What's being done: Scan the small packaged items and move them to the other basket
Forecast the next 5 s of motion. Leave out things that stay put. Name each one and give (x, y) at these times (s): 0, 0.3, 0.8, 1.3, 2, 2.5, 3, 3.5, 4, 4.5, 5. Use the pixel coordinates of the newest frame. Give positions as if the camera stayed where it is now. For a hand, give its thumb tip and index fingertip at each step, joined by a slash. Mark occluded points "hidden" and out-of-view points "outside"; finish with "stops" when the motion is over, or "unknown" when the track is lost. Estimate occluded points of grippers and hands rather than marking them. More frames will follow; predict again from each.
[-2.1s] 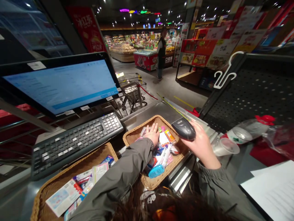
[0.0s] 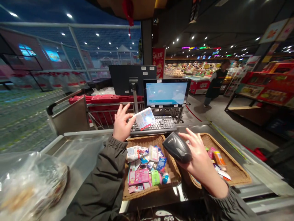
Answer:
black handheld barcode scanner: (177, 147) (173, 150) (167, 156) (164, 159) (204, 152) (233, 155) (236, 149) (228, 143) (224, 144) (194, 142) (177, 149)
white and red chocolate box: (145, 118) (140, 122) (134, 140) (135, 168) hidden hidden (134, 166) stops
white and purple snack stick: hidden hidden hidden hidden hidden hidden hidden hidden (187, 129) (164, 121) (148, 123)
left hand: (135, 117)/(136, 119) (130, 120)/(131, 123) (126, 137)/(126, 140) (131, 160)/(131, 163) (151, 153)/(152, 145) (186, 156)/(187, 149) (193, 156)/(194, 154) (193, 150)/(194, 151) (180, 129)/(179, 128) (156, 126)/(154, 126) (137, 130)/(135, 129)
right hand: (180, 155)/(176, 144) (175, 158)/(172, 147) (168, 165)/(166, 153) (166, 168)/(163, 158) (203, 161)/(203, 153) (229, 162)/(231, 155) (231, 154)/(234, 148) (225, 149)/(227, 143) (222, 151)/(223, 142) (194, 149)/(193, 140) (181, 157)/(177, 148)

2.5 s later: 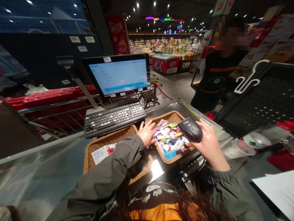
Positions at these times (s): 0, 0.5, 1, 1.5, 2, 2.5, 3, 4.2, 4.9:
black handheld barcode scanner: (190, 130) (193, 123) (187, 119) (184, 122) (154, 130) (136, 144) (132, 149) (156, 137) (185, 126)
white and purple snack stick: hidden hidden hidden (154, 114) (124, 113) (104, 121) hidden (117, 147) (117, 147)
left hand: (156, 141)/(156, 133) (164, 136)/(166, 134) (163, 131)/(165, 132) (144, 117)/(143, 117) (108, 124)/(105, 125) (82, 136)/(78, 137) unknown
right hand: (188, 137)/(189, 129) (190, 128)/(192, 122) (185, 125)/(187, 119) (182, 128)/(183, 120) (155, 138)/(153, 129) (141, 151)/(136, 144) (137, 157)/(131, 146) (158, 145)/(156, 135) (184, 133)/(185, 127)

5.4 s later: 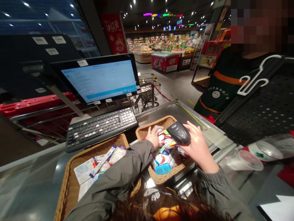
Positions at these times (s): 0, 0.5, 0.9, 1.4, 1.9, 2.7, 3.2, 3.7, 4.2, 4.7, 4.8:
black handheld barcode scanner: (179, 133) (177, 130) (179, 129) (175, 130) (178, 129) (179, 130) (167, 138) (133, 155) (103, 183) (97, 188) (99, 185)
small pink and white snack pouch: hidden hidden hidden hidden hidden (159, 130) (146, 124) (107, 128) (72, 147) (71, 149) (71, 150)
left hand: (163, 145)/(159, 139) (159, 138)/(160, 137) (159, 138)/(158, 140) (162, 138)/(163, 136) (162, 139)/(163, 141) (158, 148)/(159, 141) (141, 129)/(139, 121) (102, 136)/(99, 125) (72, 154)/(66, 142) unknown
right hand: (177, 141)/(178, 133) (176, 138)/(176, 130) (177, 137)/(178, 130) (174, 137)/(174, 129) (176, 137)/(177, 128) (177, 138)/(178, 128) (167, 146)/(166, 134) (137, 165)/(130, 152) (109, 193)/(98, 178) (98, 203)/(94, 187) (102, 200)/(97, 184)

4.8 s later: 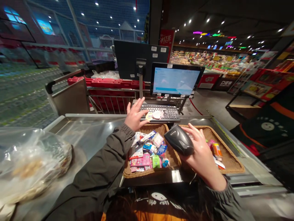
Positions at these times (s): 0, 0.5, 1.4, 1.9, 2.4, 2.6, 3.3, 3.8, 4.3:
black handheld barcode scanner: (179, 140) (186, 135) (243, 125) (233, 121) (228, 123) (230, 123) (232, 124) stops
small pink and white snack pouch: (154, 115) (146, 135) (154, 133) (158, 132) stops
left hand: (148, 121)/(148, 114) (144, 138)/(145, 133) (187, 137)/(188, 129) (192, 138)/(190, 136) (189, 137)/(187, 138) (195, 137)/(192, 139) (196, 153)/(186, 140) (195, 143)/(198, 138) (196, 154)/(192, 141)
right hand: (180, 149)/(178, 139) (185, 141)/(185, 132) (240, 132)/(242, 124) (232, 128)/(231, 122) (226, 128)/(227, 122) (229, 128)/(230, 123) (230, 130)/(230, 125) stops

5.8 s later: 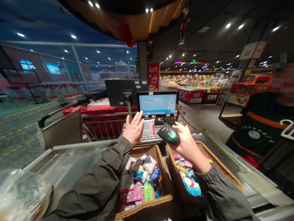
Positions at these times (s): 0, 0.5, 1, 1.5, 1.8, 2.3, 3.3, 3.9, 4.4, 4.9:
black handheld barcode scanner: (169, 134) (164, 148) (173, 151) (211, 147) (217, 145) (214, 141) (215, 140) (172, 143) (163, 150) (166, 155)
white and red chocolate box: (148, 128) (143, 149) (147, 169) hidden hidden hidden hidden (146, 173) stops
yellow-green snack stick: hidden hidden hidden hidden hidden hidden (183, 136) (154, 129) (146, 130) (140, 150)
left hand: (141, 135)/(145, 121) (139, 159)/(140, 143) (142, 182)/(147, 159) (175, 173)/(177, 163) (182, 164)/(184, 162) (184, 167)/(192, 160) (180, 140)/(179, 136) (151, 130)/(151, 130) (144, 135)/(144, 132) (138, 155)/(138, 152)
right hand: (169, 142)/(168, 134) (163, 156)/(163, 148) (171, 159)/(173, 151) (207, 154)/(211, 146) (213, 152)/(215, 144) (213, 149)/(213, 141) (210, 147)/(212, 138) (174, 151)/(173, 143) (164, 159)/(163, 150) (167, 165)/(166, 154)

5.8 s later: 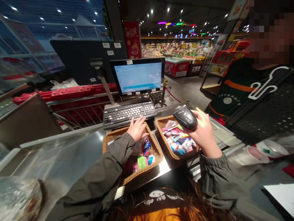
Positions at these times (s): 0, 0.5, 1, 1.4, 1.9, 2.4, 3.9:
black handheld barcode scanner: (185, 118) (201, 115) (198, 110) (195, 111) (190, 114) (188, 116) (170, 115)
white and purple snack stick: hidden hidden hidden (164, 130) (161, 131) (163, 132) (144, 94)
left hand: (147, 134)/(146, 128) (166, 129)/(165, 128) (167, 125)/(167, 128) (158, 125)/(158, 127) (149, 134)/(151, 136) (158, 135)/(155, 134) (137, 99)/(133, 98)
right hand: (182, 126)/(184, 119) (199, 122)/(201, 116) (195, 118)/(198, 111) (193, 118)/(195, 112) (188, 122)/(189, 115) (187, 124)/(188, 116) (170, 124)/(169, 113)

